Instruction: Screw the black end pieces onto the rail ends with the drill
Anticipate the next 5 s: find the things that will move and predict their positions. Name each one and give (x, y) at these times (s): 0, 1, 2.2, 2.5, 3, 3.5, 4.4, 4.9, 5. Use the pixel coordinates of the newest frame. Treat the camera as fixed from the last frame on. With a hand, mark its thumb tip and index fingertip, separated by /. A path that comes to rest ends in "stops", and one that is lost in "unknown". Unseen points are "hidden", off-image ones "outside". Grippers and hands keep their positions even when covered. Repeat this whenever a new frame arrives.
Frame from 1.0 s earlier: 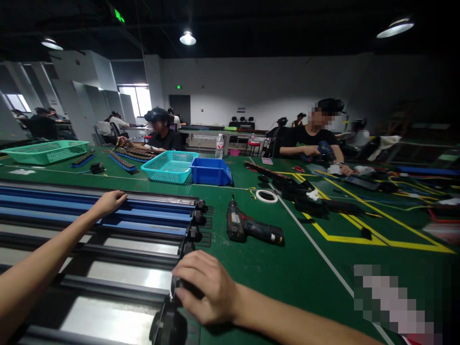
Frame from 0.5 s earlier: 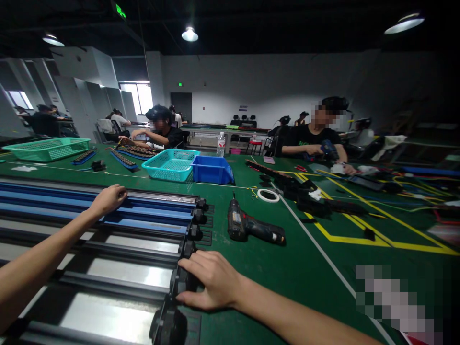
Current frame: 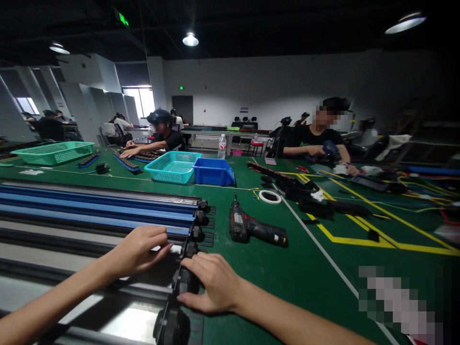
black cordless drill: (249, 226) (244, 222) (251, 194) (250, 198) (251, 199) (251, 197) (257, 202) stops
left hand: (166, 249)/(161, 254) (181, 191)/(179, 189) (183, 189)/(180, 192) (198, 195)/(197, 196) (208, 198)/(202, 195) (209, 197)/(203, 195) (204, 198)/(199, 197) (204, 202)/(200, 200) (204, 202)/(200, 200)
right hand: (183, 305)/(183, 266) (252, 237)/(243, 218) (250, 193)/(242, 189) (248, 199)/(242, 195) (247, 197)/(241, 195) (248, 197)/(243, 196) (255, 202)/(245, 201) (253, 204)/(243, 204) (253, 205)/(242, 204)

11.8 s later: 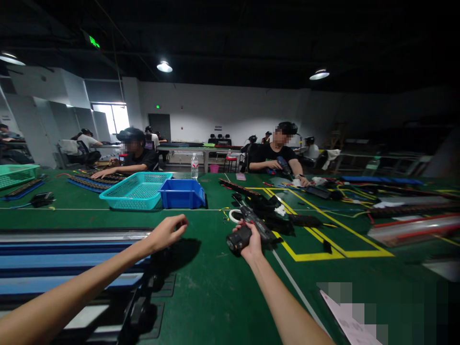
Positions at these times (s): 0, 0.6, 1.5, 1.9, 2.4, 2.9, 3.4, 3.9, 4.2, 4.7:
black cordless drill: (250, 230) (247, 229) (210, 245) (207, 246) (206, 247) (206, 248) (207, 248) (217, 250) (219, 256) (217, 255)
left hand: (187, 226)/(187, 228) (226, 226)/(228, 225) (160, 222)/(163, 223) (154, 221)/(154, 215) (152, 220)/(149, 215) (154, 222)/(153, 218) (155, 223)/(155, 221) (157, 231)/(152, 242) stops
right hand: (246, 223)/(245, 220) (245, 222)/(242, 220) (207, 239)/(198, 236) (203, 243)/(193, 240) (202, 244)/(192, 243) (202, 245)/(193, 243) (202, 246)/(192, 243) (213, 251)/(204, 246) (216, 256)/(204, 253) (214, 256)/(204, 253)

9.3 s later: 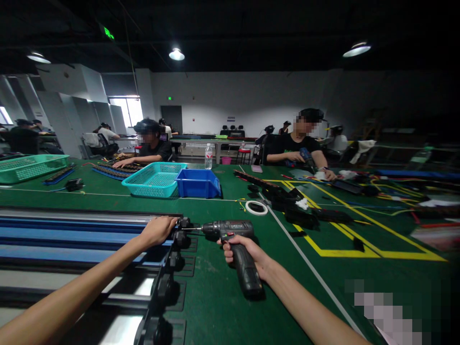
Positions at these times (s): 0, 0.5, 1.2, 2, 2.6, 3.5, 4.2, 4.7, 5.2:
black cordless drill: (237, 241) (237, 241) (239, 242) (239, 226) (229, 246) (226, 249) stops
right hand: (230, 241)/(221, 241) (230, 241)/(221, 240) (234, 242)/(223, 241) (239, 237)/(237, 218) (239, 248)/(228, 232) (242, 204)/(242, 202) (240, 204)/(239, 205) (218, 203)/(216, 204) (215, 207)/(214, 205)

